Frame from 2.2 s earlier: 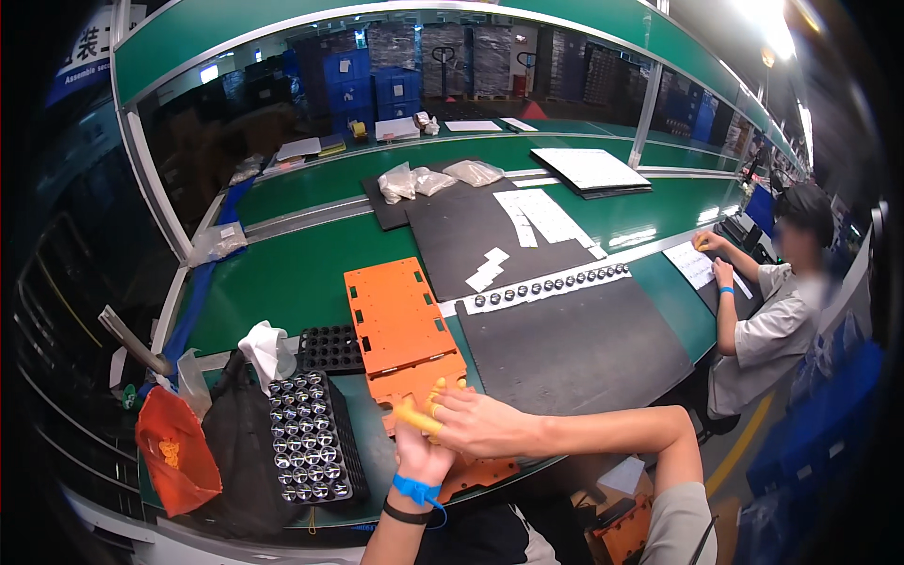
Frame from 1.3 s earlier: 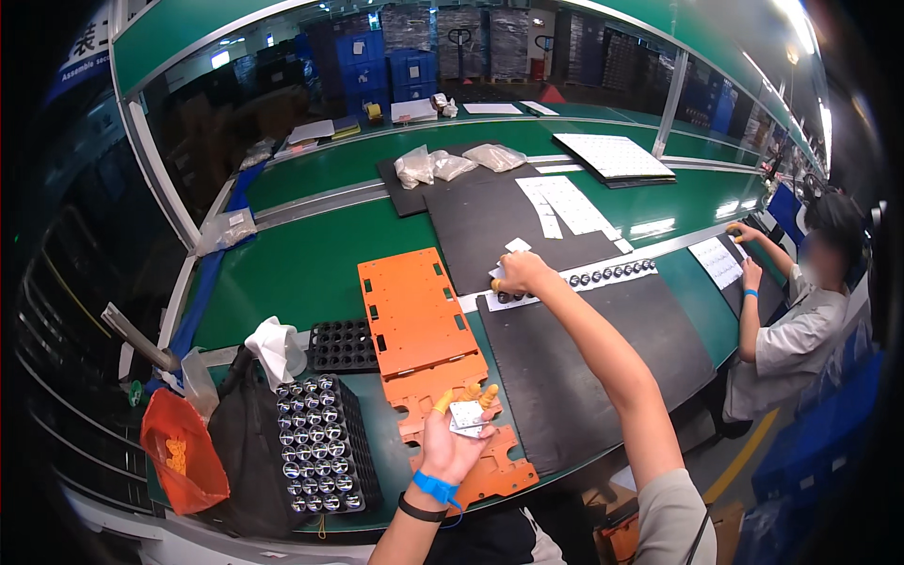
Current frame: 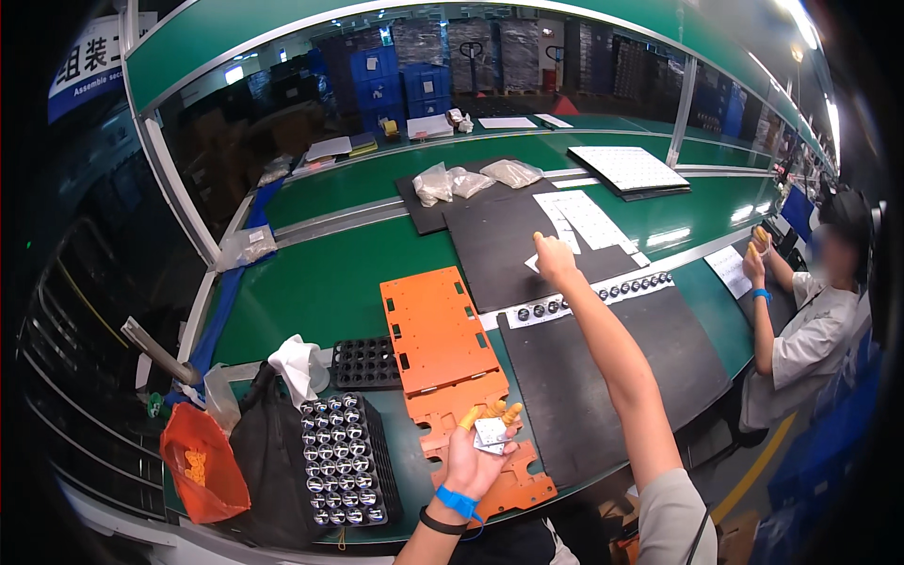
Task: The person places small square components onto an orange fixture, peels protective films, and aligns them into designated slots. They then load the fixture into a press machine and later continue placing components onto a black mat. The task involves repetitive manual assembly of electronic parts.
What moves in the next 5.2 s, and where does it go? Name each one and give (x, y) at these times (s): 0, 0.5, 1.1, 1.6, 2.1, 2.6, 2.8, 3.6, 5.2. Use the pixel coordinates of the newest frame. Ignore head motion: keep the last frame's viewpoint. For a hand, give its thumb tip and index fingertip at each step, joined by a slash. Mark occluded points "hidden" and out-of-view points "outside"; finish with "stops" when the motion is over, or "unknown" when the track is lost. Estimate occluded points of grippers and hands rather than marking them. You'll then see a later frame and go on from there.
stack of white square circuit boards: (490, 435) (485, 436) (487, 433) (490, 428) (463, 449) (463, 456) (464, 459) (464, 472) (478, 488)
white square circuit board: hidden hidden hidden hidden hidden hidden hidden (461, 454) (493, 460)
round black lens: hidden hidden hidden hidden hidden hidden hidden (472, 439) (503, 450)
left hand: (477, 408)/(504, 404) (468, 412)/(495, 405) (471, 410)/(498, 403) (473, 402)/(503, 395) (443, 419)/(471, 410) (418, 447)/(440, 429) (421, 453)/(444, 432) (438, 445)/(468, 430) (462, 455)/(487, 445)
right hand: (543, 255)/(542, 245) (534, 268)/(534, 263) (556, 250)/(557, 242) (514, 261)/(509, 242) (469, 470)/(451, 432) (398, 489)/(402, 468) (387, 491)/(396, 470) (478, 451)/(480, 428) (506, 453)/(504, 434)

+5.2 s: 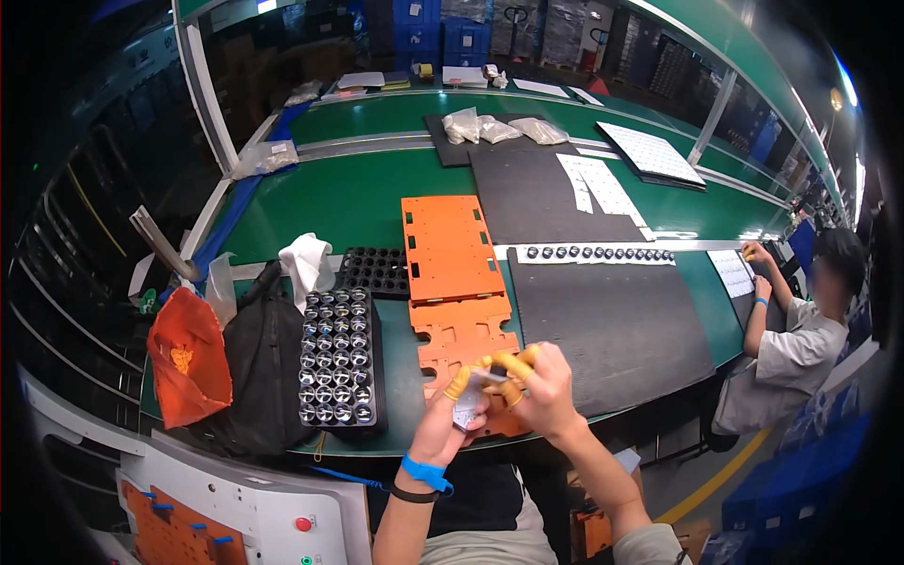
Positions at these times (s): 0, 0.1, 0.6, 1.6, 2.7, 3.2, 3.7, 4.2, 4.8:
stack of white square circuit boards: (466, 408) (460, 399) (459, 398) (437, 421) (442, 435) (425, 435) (449, 432) (474, 420) (448, 410)
white square circuit board: (487, 376) (511, 331) (499, 326) stops
white square circuit board: hidden hidden hidden hidden (442, 410) (446, 423) (469, 419) (510, 375) (510, 359)
round black lens: hidden hidden hidden (372, 367) (461, 412) (460, 423) (480, 413) (522, 373) hidden
left hand: (455, 370)/(480, 366) (452, 365)/(479, 357) (452, 366)/(478, 358) (435, 417)/(445, 397) (422, 403)/(454, 386) (446, 421)/(452, 398) (460, 408)/(468, 394) (469, 394)/(488, 384) (456, 395)/(465, 378)
right hand: (499, 375)/(500, 352) (519, 338)/(525, 326) (502, 322)/(520, 337) (370, 379)/(391, 362) (471, 420)/(461, 402) (477, 435)/(469, 415) (488, 432)/(489, 404) (521, 383)/(529, 364) (517, 358)/(533, 369)

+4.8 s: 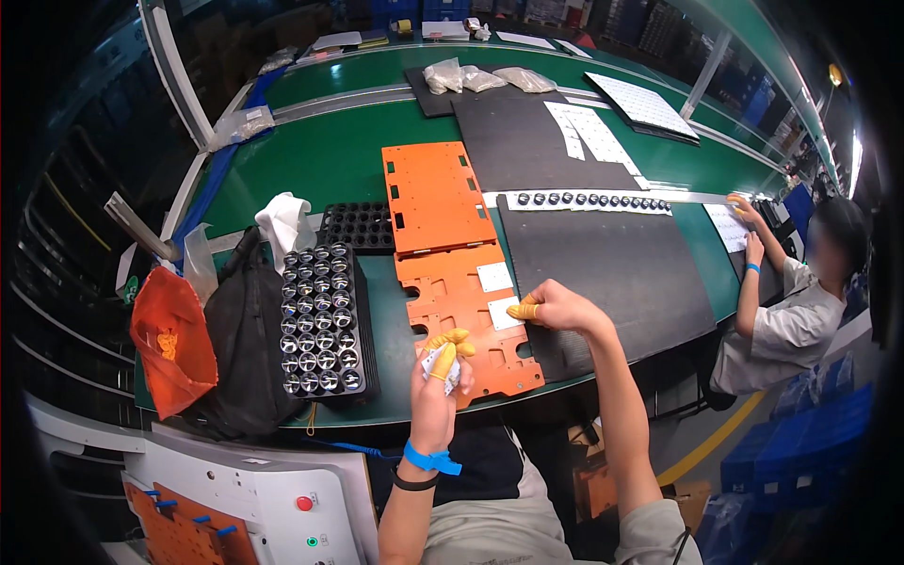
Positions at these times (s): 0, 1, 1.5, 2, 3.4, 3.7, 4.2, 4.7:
stack of white square circuit boards: (442, 370) (418, 400) (420, 417) (444, 421) (455, 401) (488, 387) hidden hidden
white square circuit board: hidden hidden (422, 401) (436, 405) (470, 384) (499, 365) (535, 343) (521, 348)
round black lens: hidden (352, 311) (442, 391) (447, 405) (477, 386) (501, 362) hidden hidden
left hand: (449, 353)/(458, 335) (390, 385)/(433, 380) (442, 424)/(427, 362) (432, 423)/(455, 377) (502, 394)/(468, 353) (508, 379)/(490, 337) (498, 367)/(487, 325) (501, 369)/(497, 339)
right hand: (512, 311)/(530, 323) (353, 316)/(370, 298) (456, 399)/(440, 369) (462, 415)/(450, 393) (488, 392)/(477, 374) (501, 371)/(505, 356) (539, 341)/(551, 358) (533, 345)/(552, 362)

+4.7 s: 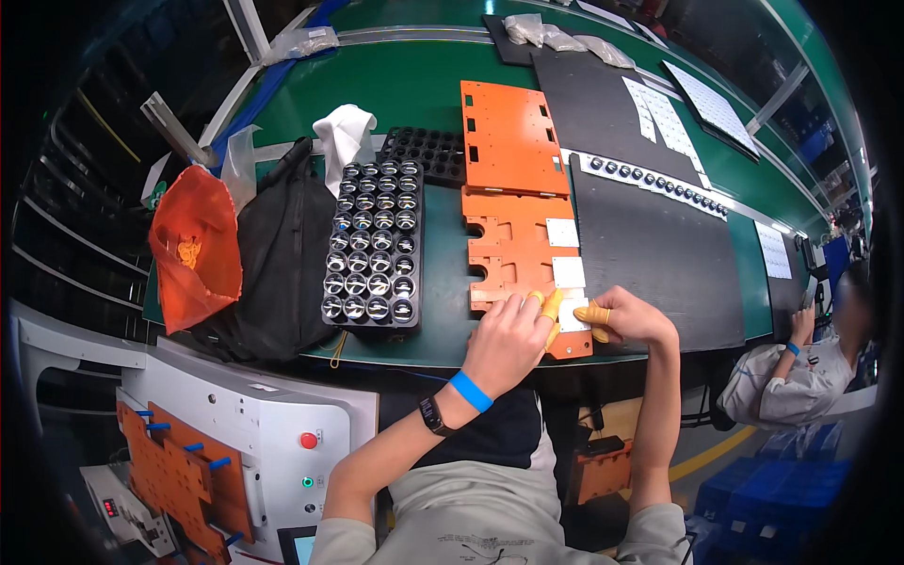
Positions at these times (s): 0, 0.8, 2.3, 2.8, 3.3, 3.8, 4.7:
stack of white square circuit boards: hidden (466, 389) (489, 368) (492, 374) (480, 373) (468, 373) hidden
white square circuit board: hidden hidden (510, 346) (500, 362) (507, 365) (513, 365) (478, 323)
round black lens: hidden hidden (539, 350) (511, 363) (505, 357) (507, 355) hidden
left hand: (547, 330)/(551, 297) (464, 396)/(482, 349) (505, 367)/(516, 315) (495, 387)/(503, 326) (491, 376)/(508, 337) (510, 370)/(499, 333) (469, 324)/(454, 329)
right hand: (580, 312)/(595, 334) (456, 265)/(468, 246) (545, 359)/(547, 334) (517, 381)/(524, 342) (505, 387)/(511, 339) (507, 373)/(513, 336) (536, 363)/(534, 344)

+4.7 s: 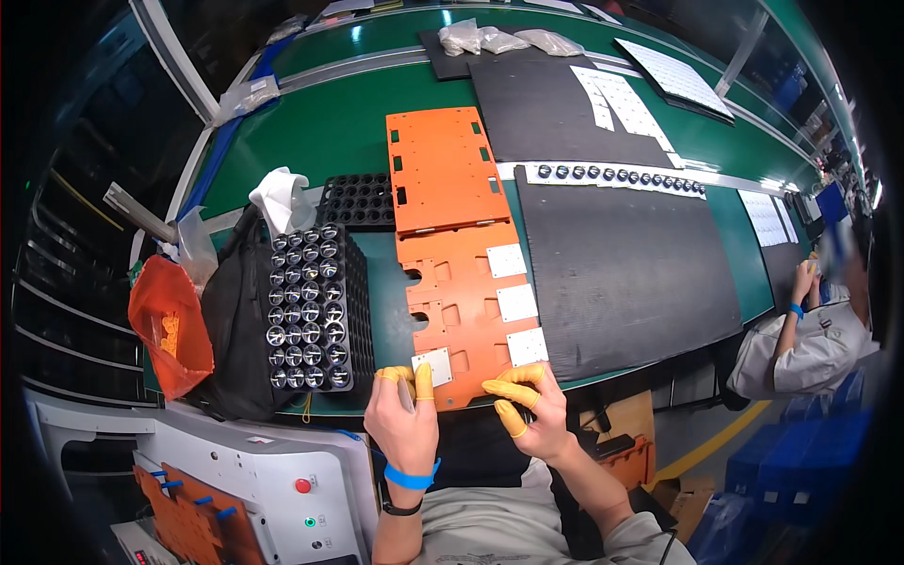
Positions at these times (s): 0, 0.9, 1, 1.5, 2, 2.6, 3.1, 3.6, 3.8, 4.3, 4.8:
white square circuit board: (527, 347) (527, 347) (527, 347) (527, 347) (527, 346) (530, 348) (530, 349) (527, 345) (527, 344) (536, 338) (510, 410)
left hand: (423, 370)/(410, 376) (417, 369)/(404, 375) (419, 369)/(407, 374) (423, 368)/(408, 372) (423, 370)/(412, 370) (425, 369)/(413, 373) (425, 372)/(416, 376) (428, 371)/(415, 374) (427, 380)/(412, 375) (481, 388)/(469, 367) (501, 418)/(511, 415)
right hand: (495, 402)/(489, 384) (485, 408)/(481, 387) (485, 407)/(480, 388) (493, 402)/(489, 387) (543, 339)/(551, 340) (537, 345)/(546, 351) (531, 345)/(554, 367) (530, 338)/(554, 362) (531, 337)/(558, 361) (534, 327)/(559, 348) (524, 401)/(521, 375)

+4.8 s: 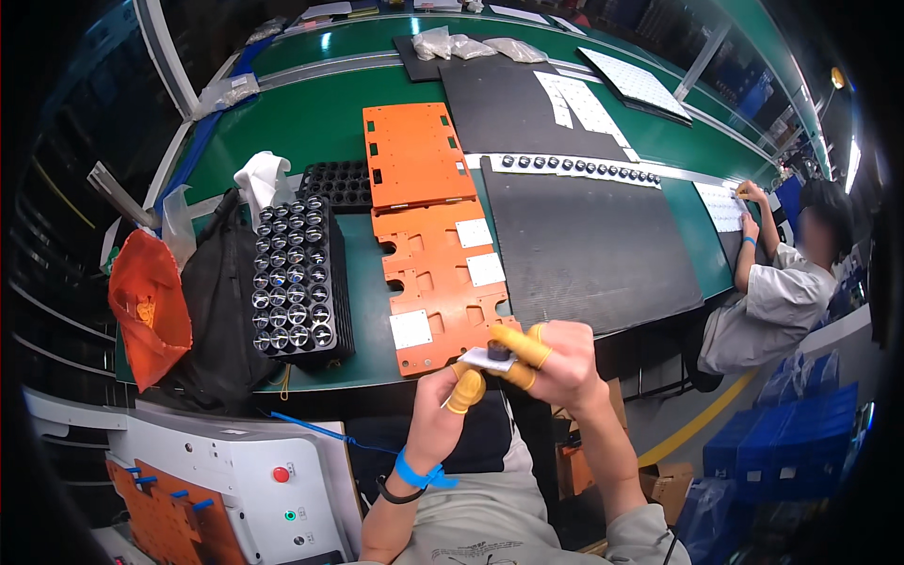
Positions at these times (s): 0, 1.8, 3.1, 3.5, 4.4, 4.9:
stack of white square circuit boards: hidden (502, 371) (428, 425) (419, 402) hidden hidden
white square circuit board: (487, 360) (498, 314) stops
white square circuit board: hidden hidden hidden (422, 398) (405, 402) (404, 395)
round black lens: hidden hidden (331, 231) (428, 319) (408, 398) (406, 391)
left hand: (479, 373)/(487, 375) (502, 362)/(499, 339) (438, 449)/(443, 401) (402, 397)/(447, 369) (380, 399)/(430, 373) (382, 390)/(428, 382)
right hand: (498, 359)/(494, 328) (509, 315)/(527, 321) (332, 243)/(351, 224) (422, 340)/(433, 308) (424, 413)/(406, 381) (425, 412)/(407, 378)

